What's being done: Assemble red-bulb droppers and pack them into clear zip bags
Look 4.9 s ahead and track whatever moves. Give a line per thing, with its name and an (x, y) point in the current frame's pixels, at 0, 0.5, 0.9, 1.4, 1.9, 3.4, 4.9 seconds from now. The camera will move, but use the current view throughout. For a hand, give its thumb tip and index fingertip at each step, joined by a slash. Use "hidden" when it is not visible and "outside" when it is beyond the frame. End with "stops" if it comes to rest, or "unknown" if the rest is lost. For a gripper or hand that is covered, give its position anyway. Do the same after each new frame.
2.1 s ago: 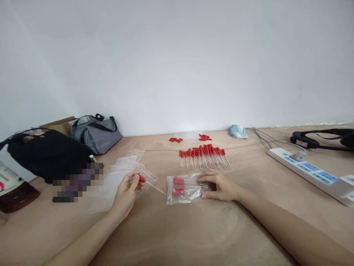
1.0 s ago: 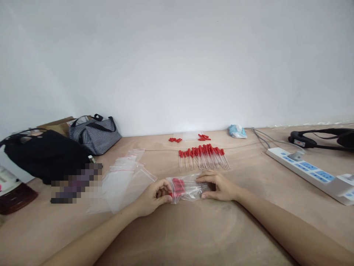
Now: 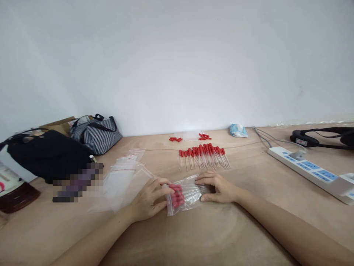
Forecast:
clear zip bag: (185, 194) (166, 191) (161, 151) (158, 157) stops
clear zip bag: (134, 185) (134, 185) (134, 185) (140, 183) (171, 196) (188, 192) (190, 188)
red-bulb dropper: hidden hidden hidden hidden (207, 153) (212, 172) (194, 187)
left hand: (169, 201)/(174, 195) (150, 177)/(154, 176) (156, 151)/(157, 154) (153, 188)/(155, 175) (183, 242)/(193, 208) (189, 208)/(196, 192) (182, 197)/(188, 186)
right hand: (202, 204)/(193, 185) (202, 202)/(193, 186) (202, 202)/(194, 186) (203, 201)/(194, 186) (204, 150)/(205, 150) (217, 158)/(217, 160) (203, 187)/(205, 183)

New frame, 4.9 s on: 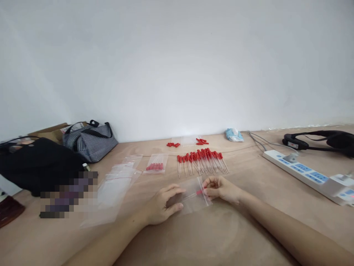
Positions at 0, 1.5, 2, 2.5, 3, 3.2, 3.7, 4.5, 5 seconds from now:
red-bulb dropper: hidden (218, 161) (214, 156) (220, 171) (208, 177) (203, 180) (200, 184) (194, 193) (194, 193)
left hand: (183, 205)/(188, 193) (183, 205)/(190, 198) (184, 205)/(193, 196) (185, 206)/(191, 193) (185, 206)/(189, 186) (185, 206)/(189, 186) (185, 206)/(190, 186) (185, 206)/(190, 192) (184, 206)/(190, 192)
right hand: (204, 194)/(206, 189) (214, 157)/(214, 159) (209, 147)/(211, 150) (222, 157)/(223, 157) (215, 167)/(219, 168) (209, 172)/(214, 173) (207, 181)/(210, 181) (215, 160)/(214, 161) (209, 151)/(210, 152)

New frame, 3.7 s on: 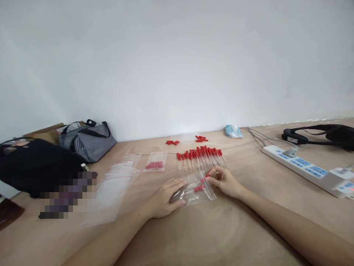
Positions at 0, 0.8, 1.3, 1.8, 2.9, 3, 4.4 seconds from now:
red-bulb dropper: (200, 182) (193, 191) stops
red-bulb dropper: hidden hidden (213, 154) (220, 162) (193, 187) stops
right hand: (206, 178)/(210, 178) (214, 157)/(213, 158) (208, 148)/(209, 149) (223, 149)/(223, 150) (205, 177)/(204, 184) (213, 161)/(213, 165) (218, 162)/(220, 164)

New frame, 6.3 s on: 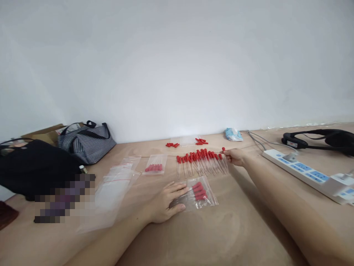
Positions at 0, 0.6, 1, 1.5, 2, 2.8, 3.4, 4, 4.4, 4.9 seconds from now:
clear zip bag: (195, 194) (195, 193) (195, 193) (195, 195) (196, 194) (193, 195) (192, 197) (161, 171) (159, 164) (160, 163)
red-bulb dropper: (222, 164) (221, 171) (217, 176) (215, 179) (198, 194) hidden hidden hidden hidden hidden

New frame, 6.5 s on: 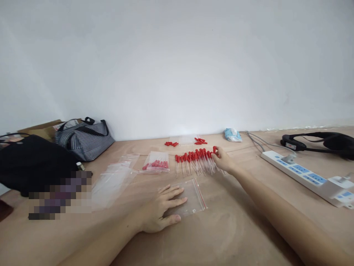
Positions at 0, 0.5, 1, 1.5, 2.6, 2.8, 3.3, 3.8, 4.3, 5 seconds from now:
red-bulb dropper: (214, 157) (207, 177) (196, 190) (189, 199) (192, 198) stops
red-bulb dropper: hidden hidden hidden hidden (229, 155) (219, 170) (220, 172) (200, 186) (190, 192) (192, 194)
right hand: (212, 155)/(213, 149) (208, 171)/(212, 165) (201, 190)/(203, 189) (195, 198)/(194, 199) (226, 154)/(234, 143) (218, 167)/(224, 156) (218, 167)/(223, 159) (205, 183)/(206, 179) (200, 186)/(198, 192) (218, 156)/(219, 151)

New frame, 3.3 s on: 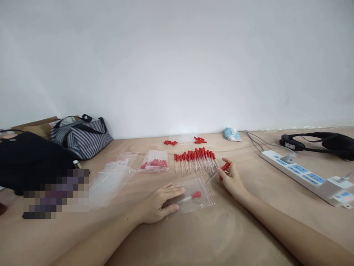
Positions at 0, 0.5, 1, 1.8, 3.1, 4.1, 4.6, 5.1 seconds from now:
red-bulb dropper: (220, 171) (199, 185) (189, 191) stops
red-bulb dropper: hidden hidden (216, 162) (220, 159) (194, 188) (189, 189) stops
right hand: (218, 166)/(222, 158) (204, 183)/(205, 179) (199, 186)/(197, 191) (218, 155)/(219, 150) (201, 188)/(202, 178) (202, 187)/(199, 176) (211, 153)/(212, 158) (217, 147)/(218, 154)

